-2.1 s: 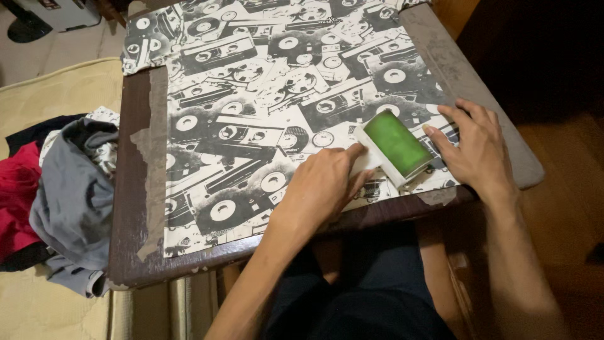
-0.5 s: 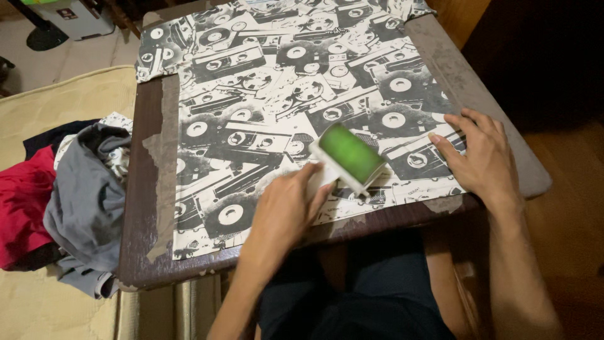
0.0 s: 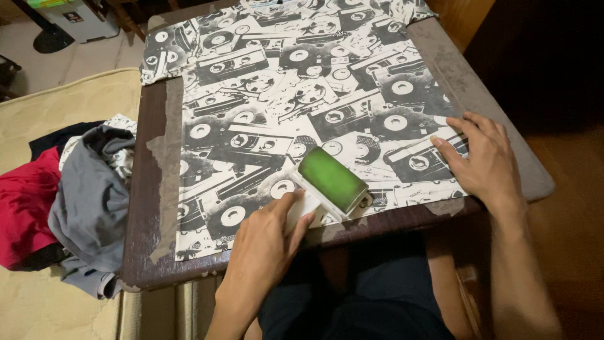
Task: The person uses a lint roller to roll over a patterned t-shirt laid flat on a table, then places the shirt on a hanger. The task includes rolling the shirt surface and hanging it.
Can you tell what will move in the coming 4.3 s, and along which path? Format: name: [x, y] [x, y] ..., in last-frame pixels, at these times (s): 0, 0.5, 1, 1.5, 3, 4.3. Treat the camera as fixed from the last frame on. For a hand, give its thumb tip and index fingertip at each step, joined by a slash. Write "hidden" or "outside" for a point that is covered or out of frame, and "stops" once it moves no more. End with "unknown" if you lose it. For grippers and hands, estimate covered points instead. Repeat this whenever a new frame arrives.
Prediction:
green lint roller with white handle: [329, 183] [350, 159] [390, 144] [390, 171] [335, 126] [461, 190]
left hand: [307, 214]/[296, 198] [325, 198]/[315, 171] [392, 248]/[352, 178] [325, 180]/[317, 160] [355, 204]/[303, 152] [352, 207]/[332, 164]
right hand: [436, 143]/[452, 124] [395, 191]/[397, 171] [390, 189]/[384, 170] [414, 214]/[415, 179] [359, 161]/[356, 146] [511, 231]/[505, 214]

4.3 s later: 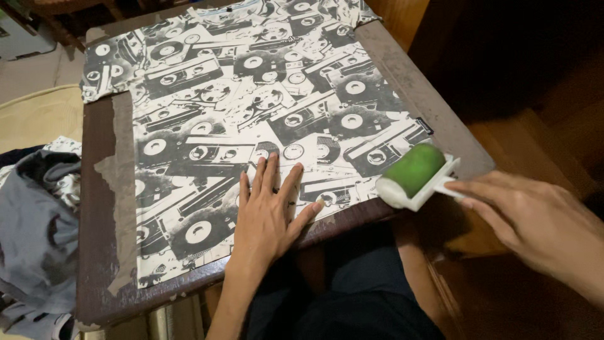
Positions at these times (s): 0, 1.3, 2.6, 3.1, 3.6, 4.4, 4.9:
green lint roller with white handle: [417, 175] [395, 141] [352, 107] [356, 122] [335, 112] [313, 116] [300, 113]
left hand: [321, 204]/[296, 165] [352, 197]/[338, 162] [353, 198]/[339, 163] [289, 159]/[270, 132] [249, 124]/[238, 106] [246, 127]/[236, 105] [244, 126]/[236, 105]
right hand: [462, 206]/[457, 192] [434, 173]/[429, 161] [378, 132]/[377, 122] [393, 138]/[385, 127] [374, 116]/[365, 113] [351, 129]/[343, 122] [338, 139]/[330, 127]

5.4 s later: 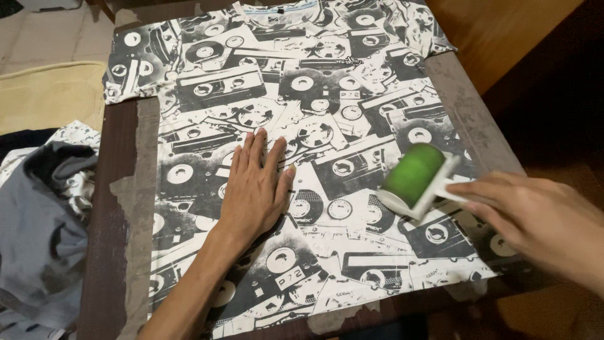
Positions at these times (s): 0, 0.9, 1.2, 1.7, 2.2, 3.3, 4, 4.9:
green lint roller with white handle: [417, 178] [327, 109] [335, 119] [361, 135] [415, 158] [355, 94] [330, 76] [377, 102]
left hand: [290, 169]/[280, 140] [306, 177]/[285, 139] [303, 179]/[291, 143] [305, 183]/[300, 150] [305, 183]/[299, 149] [305, 182]/[299, 149] [305, 182]/[299, 149] [313, 120]/[289, 93]
right hand: [466, 213]/[455, 194] [353, 143]/[352, 132] [373, 154]/[376, 146] [392, 161]/[387, 148] [455, 190]/[450, 179] [387, 118]/[388, 103] [365, 101]/[363, 92] [406, 104]/[408, 103]

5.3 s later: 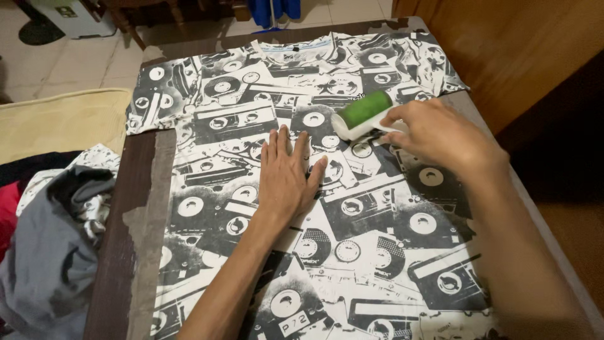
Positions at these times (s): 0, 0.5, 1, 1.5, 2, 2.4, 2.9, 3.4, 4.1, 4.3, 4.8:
green lint roller with white handle: [365, 113] [351, 102] [331, 82] [327, 105] [320, 102] [311, 92] [377, 147] [370, 98] [368, 82] [385, 106] [380, 107]
left hand: [324, 159]/[301, 133] [322, 161]/[301, 133] [322, 159]/[301, 133] [322, 157]/[299, 131] [322, 158]/[300, 133] [322, 159]/[300, 133] [322, 160]/[300, 134] [331, 165]/[313, 133] [353, 192]/[344, 161] stops
right hand: [387, 142]/[393, 126] [369, 130]/[372, 116] [345, 113]/[348, 94] [347, 120]/[353, 112] [340, 125]/[344, 112] [327, 122]/[328, 104] [408, 151]/[407, 149] [380, 122]/[386, 110] [375, 111]/[382, 101] [398, 139]/[401, 130] [389, 144]/[394, 124]

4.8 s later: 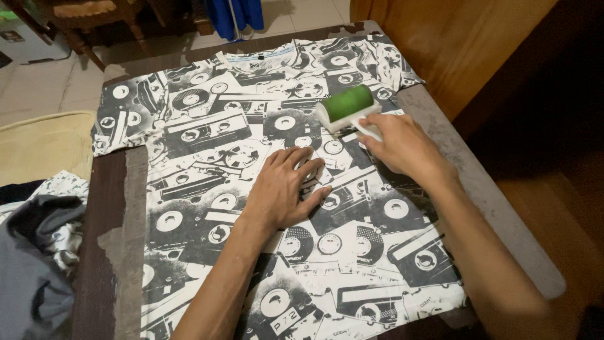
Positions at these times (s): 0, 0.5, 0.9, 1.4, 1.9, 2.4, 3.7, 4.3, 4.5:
green lint roller with white handle: [347, 107] [361, 128] [391, 167] [406, 186] [426, 211] [437, 228] [463, 263] [477, 271] [469, 250]
left hand: [328, 190]/[319, 162] [325, 191]/[319, 164] [326, 191]/[319, 164] [341, 200]/[327, 167] [355, 215]/[343, 173] [354, 213]/[342, 173] [355, 212]/[344, 177] [365, 226]/[360, 188] [366, 228]/[361, 190]
right hand: [359, 140]/[361, 122] [371, 162]/[375, 142] [411, 209]/[416, 190] [425, 228]/[425, 203] [450, 260]/[449, 231] [459, 282]/[461, 252] [497, 322]/[495, 288] [514, 332]/[511, 301] [500, 314]/[501, 281]

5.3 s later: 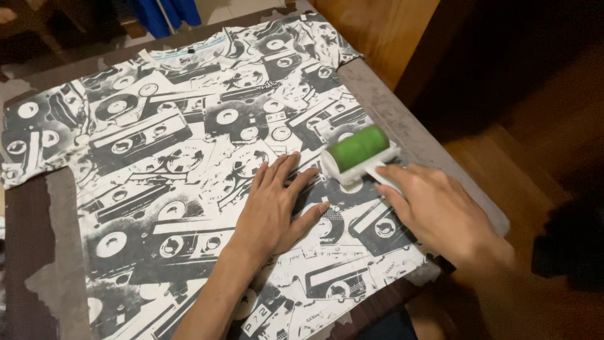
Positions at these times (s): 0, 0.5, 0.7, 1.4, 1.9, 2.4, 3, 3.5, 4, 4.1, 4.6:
green lint roller with white handle: [359, 153] [321, 101] [317, 96] [308, 80] [311, 87] [305, 75] [301, 112] [302, 122] [302, 99] [301, 100] [304, 105]
left hand: [326, 206]/[312, 169] [326, 204]/[311, 167] [326, 205]/[313, 167] [328, 205]/[315, 169] [327, 204]/[315, 169] [324, 202]/[312, 168] [295, 169]/[292, 158] [319, 188]/[280, 153] [322, 181]/[295, 158] [319, 180]/[291, 161] [302, 157]/[280, 145]
right hand: [385, 193]/[386, 178] [335, 133]/[337, 120] [333, 123]/[335, 109] [321, 109]/[325, 101] [322, 119]/[326, 110] [314, 106]/[313, 88] [298, 155]/[304, 137] [315, 143]/[324, 156] [324, 117]/[330, 106] [323, 117]/[327, 109] [339, 108]/[340, 107]

